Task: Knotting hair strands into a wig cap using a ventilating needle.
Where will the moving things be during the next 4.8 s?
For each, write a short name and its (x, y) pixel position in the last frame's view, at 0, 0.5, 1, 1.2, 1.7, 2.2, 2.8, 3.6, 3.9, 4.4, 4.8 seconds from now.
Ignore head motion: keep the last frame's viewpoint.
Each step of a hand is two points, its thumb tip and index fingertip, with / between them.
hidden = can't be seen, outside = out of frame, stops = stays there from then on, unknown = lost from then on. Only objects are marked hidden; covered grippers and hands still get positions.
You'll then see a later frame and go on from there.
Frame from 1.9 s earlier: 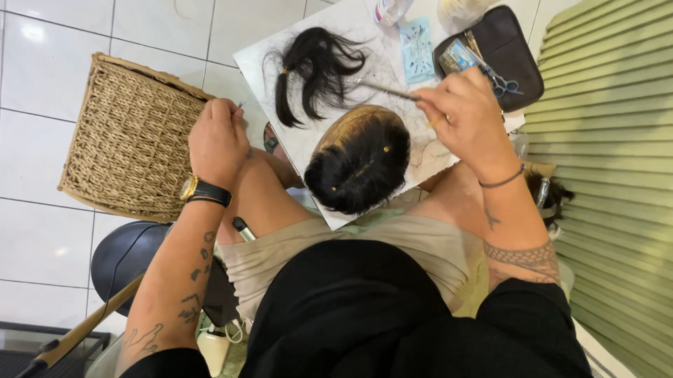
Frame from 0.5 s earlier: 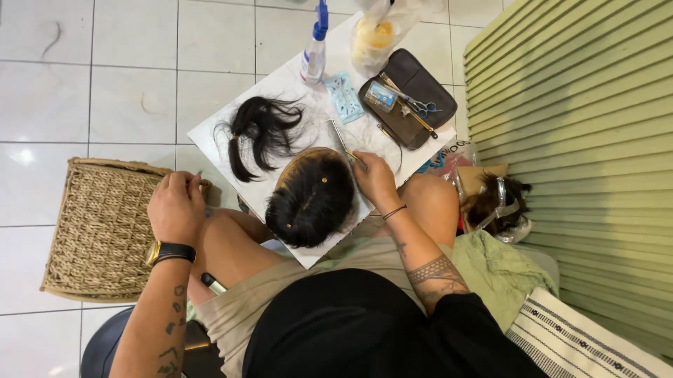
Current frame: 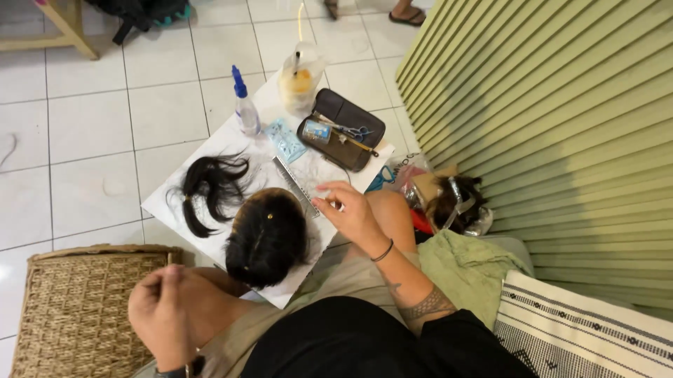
gold ventilating needle: (339, 205) (336, 216) (322, 227) (318, 225) (319, 229) (322, 242) (325, 261) (312, 290) (314, 254) (312, 213) (304, 223)
left hand: (172, 268)/(177, 267) (275, 248)/(275, 248) (283, 253)/(280, 256) (284, 256)/(281, 259) (283, 261)/(281, 266) (280, 263)/(279, 263) (279, 288)/(259, 270) (287, 282)/(288, 282) (271, 277)/(269, 271) (265, 262)/(264, 263) (268, 266)/(266, 268)
right hand: (315, 202)/(330, 213) (320, 218)/(304, 212) (303, 244)/(296, 243) (307, 238)/(298, 237) (301, 250)/(297, 251) (297, 264)/(297, 258) (301, 250)/(296, 249) (293, 282)/(281, 277) (302, 253)/(291, 251) (309, 217)/(305, 209) (295, 228)/(295, 222)

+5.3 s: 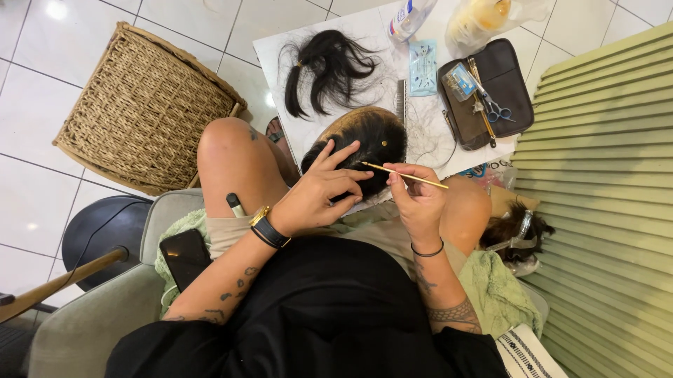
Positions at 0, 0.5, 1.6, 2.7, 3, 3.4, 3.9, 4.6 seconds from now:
gold ventilating needle: (406, 175) (403, 179) (398, 161) (402, 159) (404, 159) (404, 162) (410, 151) (445, 139)
left hand: (362, 196)/(359, 197) (362, 197)/(359, 198) (344, 163)/(342, 158) (339, 155)/(341, 155) (341, 155)/(341, 157) (342, 155)/(342, 157) (347, 158)/(346, 159) (361, 192)/(355, 192)
right hand: (391, 174)/(398, 171) (387, 176)/(394, 175) (395, 161)/(400, 156) (400, 161)/(407, 156) (403, 161)/(411, 157) (400, 162)/(407, 160) (407, 147)/(413, 148) (444, 135)/(445, 136)

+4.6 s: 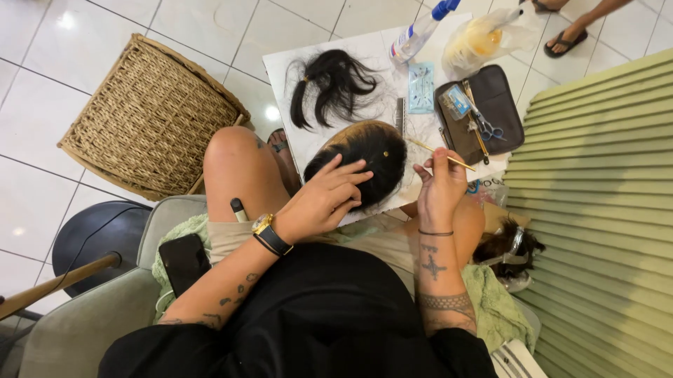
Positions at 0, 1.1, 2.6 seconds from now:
gold ventilating needle: (442, 154) (405, 176) (399, 173)
left hand: (364, 201)/(358, 201) (360, 206)/(353, 205) (339, 164)/(338, 165)
right hand: (441, 151)/(442, 152) (400, 175)/(407, 173) (395, 175)/(403, 173)

